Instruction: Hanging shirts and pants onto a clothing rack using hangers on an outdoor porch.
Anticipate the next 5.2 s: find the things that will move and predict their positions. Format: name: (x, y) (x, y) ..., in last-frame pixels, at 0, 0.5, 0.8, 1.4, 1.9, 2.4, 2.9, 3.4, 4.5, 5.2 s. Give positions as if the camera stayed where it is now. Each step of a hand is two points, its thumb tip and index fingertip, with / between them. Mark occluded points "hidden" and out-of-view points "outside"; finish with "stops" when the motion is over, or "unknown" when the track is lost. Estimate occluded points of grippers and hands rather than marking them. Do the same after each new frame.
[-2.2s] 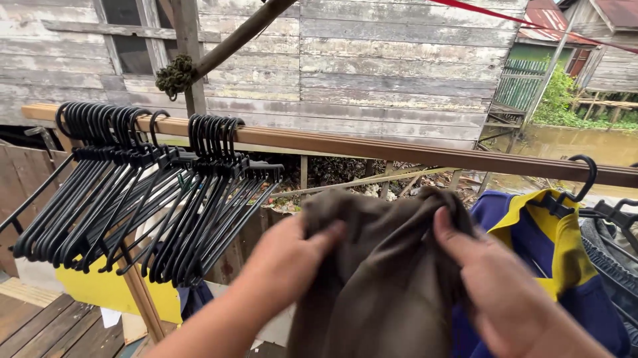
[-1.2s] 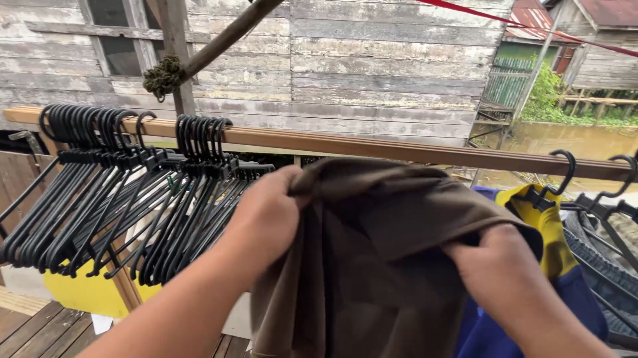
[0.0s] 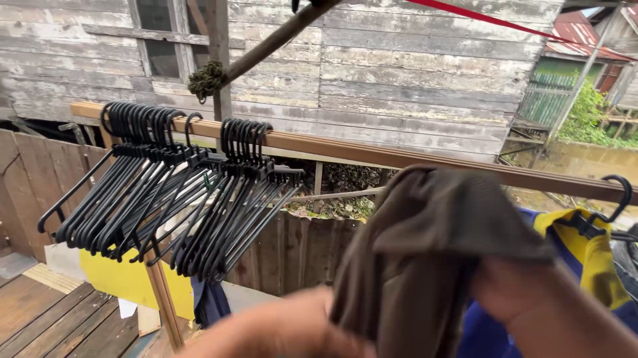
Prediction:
brown collared shirt: (424, 254) (385, 277) (382, 287) (383, 288) (398, 273) (363, 269) (382, 277) (339, 249) (400, 299) (353, 282)
left hand: (361, 345)/(374, 316) (357, 170)/(402, 204) (372, 204)/(404, 239) (386, 220)/(410, 245) (352, 155)/(401, 187) (354, 209)/(380, 218) (366, 185)/(392, 191) (263, 91)/(268, 96) (299, 271)/(317, 248) (234, 221)/(234, 204)
right hand: (466, 206)/(445, 202) (461, 285)/(441, 200) (436, 243)/(419, 232) (446, 237)/(409, 226) (428, 265)/(415, 234) (360, 278)/(365, 238) (414, 264)/(362, 283) (451, 338)/(459, 328) (447, 239)/(418, 238) (363, 221)/(340, 234)

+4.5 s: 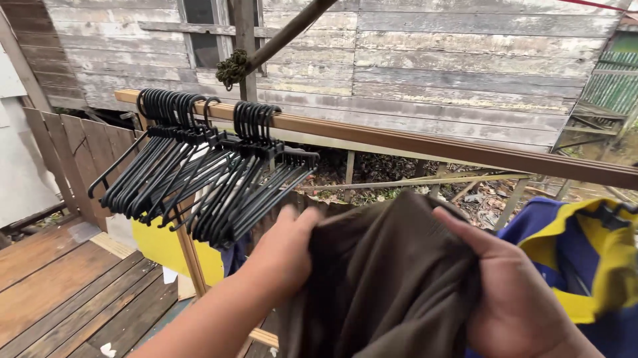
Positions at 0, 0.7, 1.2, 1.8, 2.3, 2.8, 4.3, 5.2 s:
brown collared shirt: (389, 278) (344, 259) (362, 278) (390, 278) (384, 285) (343, 268) (353, 270) (351, 240)
black plastic hanger: hidden (271, 169) (267, 172) (299, 241) (333, 280) (300, 239) (307, 205) (284, 183)
left hand: (299, 247)/(317, 228) (248, 200)/(248, 185) (244, 200)/(247, 189) (288, 249)/(296, 236) (328, 322)/(325, 321) (326, 260)/(334, 274) (320, 256)/(319, 257) (312, 244)/(307, 175)
right hand: (436, 223)/(409, 221) (358, 203)/(337, 215) (377, 227)/(365, 237) (410, 237)/(402, 241) (372, 252)/(383, 254) (320, 317)/(324, 312) (450, 218)/(445, 220) (324, 200)/(337, 207)

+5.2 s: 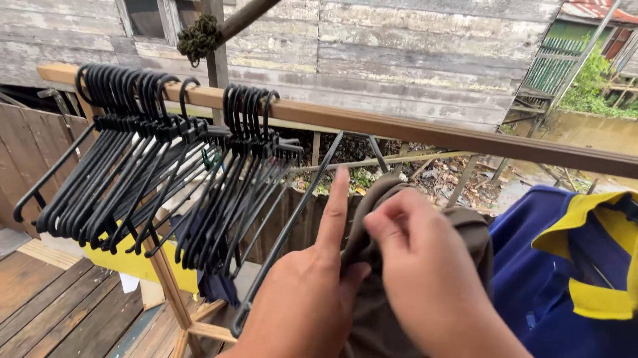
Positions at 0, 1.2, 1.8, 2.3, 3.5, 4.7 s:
brown collared shirt: (409, 264) (412, 277) (399, 263) (408, 224) (453, 239) (431, 289)
black plastic hanger: (314, 194) (327, 203) (321, 196) (332, 208) (320, 197) (353, 224)
left hand: (359, 270)/(341, 183) (368, 271)/(362, 249) (378, 268)/(369, 255) (316, 260)/(340, 261) (374, 278)/(370, 267) (345, 281)/(362, 237)
right hand: (368, 214)/(381, 221) (444, 200)/(450, 195) (467, 213)/(459, 223) (301, 294)/(313, 293) (365, 241)/(357, 231) (508, 233)/(489, 223)

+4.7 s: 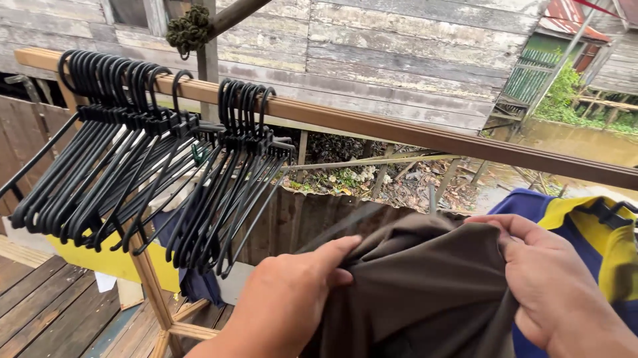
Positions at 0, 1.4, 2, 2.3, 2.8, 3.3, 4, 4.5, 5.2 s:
brown collared shirt: (419, 288) (450, 320) (419, 290) (461, 309) (519, 285) (479, 268) (476, 275) (408, 246) (455, 269)
left hand: (336, 280)/(353, 237) (361, 212)/(381, 215) (300, 201)/(295, 179) (382, 215)/(367, 188) (424, 238)/(412, 231) (386, 233)/(380, 231) (382, 270)/(417, 250) (350, 258)/(364, 250) (351, 261)/(381, 243)
right hand: (491, 234)/(473, 225) (489, 267)/(479, 270) (568, 254)/(554, 253) (580, 236)/(564, 233) outside (529, 173)/(530, 164) (512, 204)/(515, 178) (418, 335)/(420, 334) (519, 206)/(521, 202)

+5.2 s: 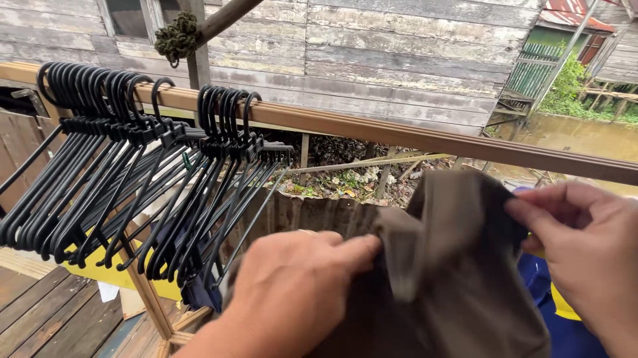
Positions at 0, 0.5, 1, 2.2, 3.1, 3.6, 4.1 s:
brown collared shirt: (449, 273) (429, 274) (436, 283) (428, 278) (490, 273) (475, 263) (484, 260)
black plastic hanger: hidden hidden (579, 185) (506, 177) outside hidden hidden
left hand: (338, 269)/(369, 249) (349, 238)/(370, 221) (291, 189)/(310, 171) (344, 212)/(360, 202) (373, 225)/(366, 271) (300, 159)/(318, 174) (393, 186)/(374, 166)
right hand: (516, 205)/(518, 201) (521, 217)/(507, 209) (565, 190)/(553, 198) (525, 192)/(496, 200) outside/(599, 140) unknown

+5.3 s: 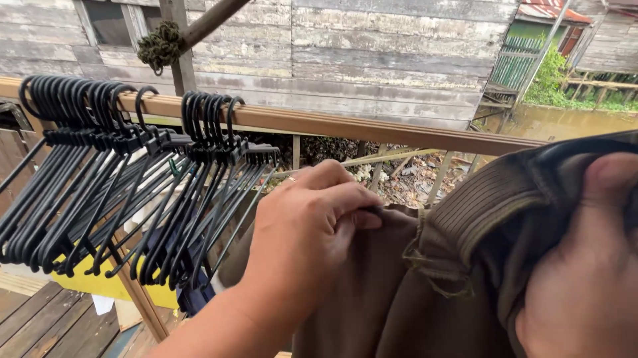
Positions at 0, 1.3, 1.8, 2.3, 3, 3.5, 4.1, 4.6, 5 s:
brown collared shirt: (449, 268) (471, 255) (452, 251) (435, 260) (433, 272) (442, 287) (466, 263) (467, 265) (420, 253)
black plastic hanger: (588, 154) (477, 212) (476, 193) (552, 162) (632, 165) (577, 217) (604, 154) (477, 221) (412, 170)
left hand: (372, 216)/(371, 202) (430, 285)/(406, 270) (338, 176)/(313, 172) (312, 189)/(300, 182) (192, 166)/(153, 139) (415, 205)/(400, 233) (369, 200)/(356, 163) (397, 240)/(387, 216) (337, 192)/(329, 185)
right hand: (630, 179)/(583, 163) (627, 164)/(543, 175) (637, 170)/(578, 163) (601, 174)/(563, 177) outside/(583, 183) (550, 212)/(530, 205) outside/(610, 161) (613, 169)/(574, 174) (510, 215)/(509, 197)

